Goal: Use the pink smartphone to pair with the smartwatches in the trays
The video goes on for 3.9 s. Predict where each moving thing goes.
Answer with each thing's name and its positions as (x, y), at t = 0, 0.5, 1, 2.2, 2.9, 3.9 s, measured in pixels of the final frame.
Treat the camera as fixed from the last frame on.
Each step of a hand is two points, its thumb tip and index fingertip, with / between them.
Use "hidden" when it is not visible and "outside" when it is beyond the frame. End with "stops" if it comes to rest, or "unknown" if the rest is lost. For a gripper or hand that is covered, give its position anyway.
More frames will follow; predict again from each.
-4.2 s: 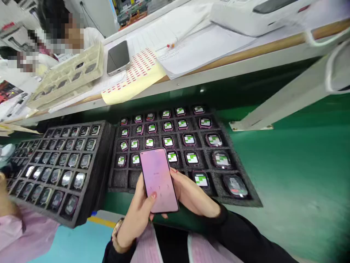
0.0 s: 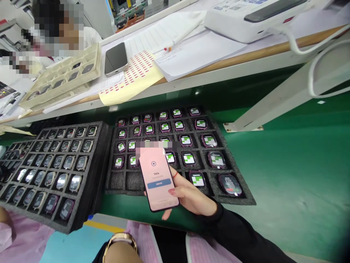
right hand: (167, 193)/(156, 167) (167, 187)/(156, 168) (169, 196)/(157, 167) (169, 170)/(151, 166) stops

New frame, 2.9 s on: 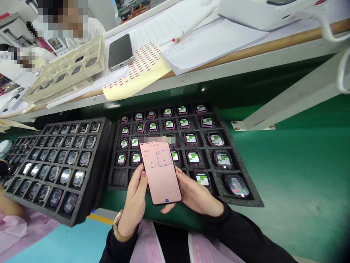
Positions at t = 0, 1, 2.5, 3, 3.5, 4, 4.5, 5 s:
pink smartphone: (161, 172) (160, 172) (157, 177) (158, 177) (158, 176) (159, 176) (155, 177) (153, 178)
left hand: (144, 171)/(145, 160) (143, 172)/(145, 162) (154, 172)/(146, 157) (155, 174)/(144, 156) (154, 173)/(146, 156) (150, 174)/(148, 158) (154, 172)/(146, 160) (148, 167)/(145, 161)
right hand: (173, 169)/(154, 160) (174, 169)/(156, 161) (170, 174)/(153, 161) (171, 173)/(153, 160) (171, 173)/(154, 159) (170, 178)/(153, 164) (164, 191)/(153, 169) (163, 195)/(151, 170)

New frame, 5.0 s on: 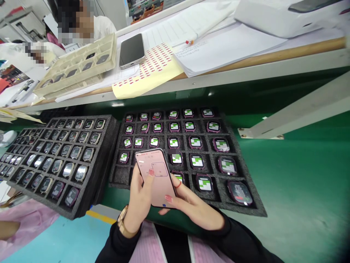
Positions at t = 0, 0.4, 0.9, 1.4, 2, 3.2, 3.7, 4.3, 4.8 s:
pink smartphone: (156, 178) (159, 178) (162, 176) (162, 177) (165, 175) (166, 173) (166, 173) (166, 172) (166, 176)
left hand: (152, 167)/(149, 161) (144, 168)/(147, 160) (143, 169)/(146, 157) (144, 169)/(147, 158) (153, 176)/(151, 157) (160, 201)/(156, 162) (160, 200)/(155, 162) (159, 202)/(155, 162) (162, 208)/(156, 163)
right hand: (166, 196)/(155, 170) (172, 182)/(157, 168) (176, 177)/(159, 166) (177, 178)/(157, 166) (179, 176)/(161, 165) (177, 177)/(161, 162) (177, 177)/(162, 160) (179, 176)/(164, 166) (180, 176)/(164, 166)

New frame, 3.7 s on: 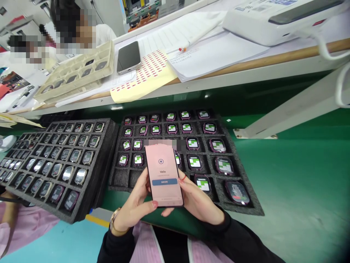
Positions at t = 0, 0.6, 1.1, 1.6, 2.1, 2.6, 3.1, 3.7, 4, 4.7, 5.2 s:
pink smartphone: (164, 175) (164, 174) (164, 177) (161, 176) (145, 160) (154, 165) (156, 166) stops
left hand: (158, 201)/(153, 164) (158, 203)/(153, 164) (160, 209)/(154, 165) (154, 214)/(153, 162) (137, 195)/(134, 143) (149, 186)/(143, 155) (153, 185)/(145, 155) (153, 187)/(145, 156) (152, 187)/(145, 156) (152, 187)/(144, 157) (155, 188)/(145, 158)
right hand: (174, 177)/(160, 162) (176, 177)/(162, 167) (177, 177)/(162, 167) (175, 168)/(159, 162) (156, 153)/(139, 153) (157, 170)/(150, 158) (158, 171)/(152, 157) (157, 173)/(152, 158) (158, 179)/(152, 160) (158, 175)/(152, 159) (158, 169)/(152, 159)

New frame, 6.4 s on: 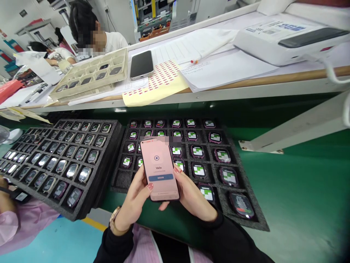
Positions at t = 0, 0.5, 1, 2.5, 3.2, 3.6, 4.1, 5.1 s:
left hand: (152, 180)/(151, 158) (153, 182)/(150, 159) (154, 185)/(149, 160) (154, 187)/(148, 161) (153, 187)/(149, 162) (153, 186)/(148, 161) (153, 187)/(148, 162) (142, 183)/(146, 162)
right hand: (168, 167)/(157, 163) (168, 167)/(156, 164) (168, 167)/(156, 163) (167, 168)/(156, 162) (166, 169)/(155, 165) (166, 169)/(155, 164) (165, 169)/(154, 164) (175, 167)/(151, 171)

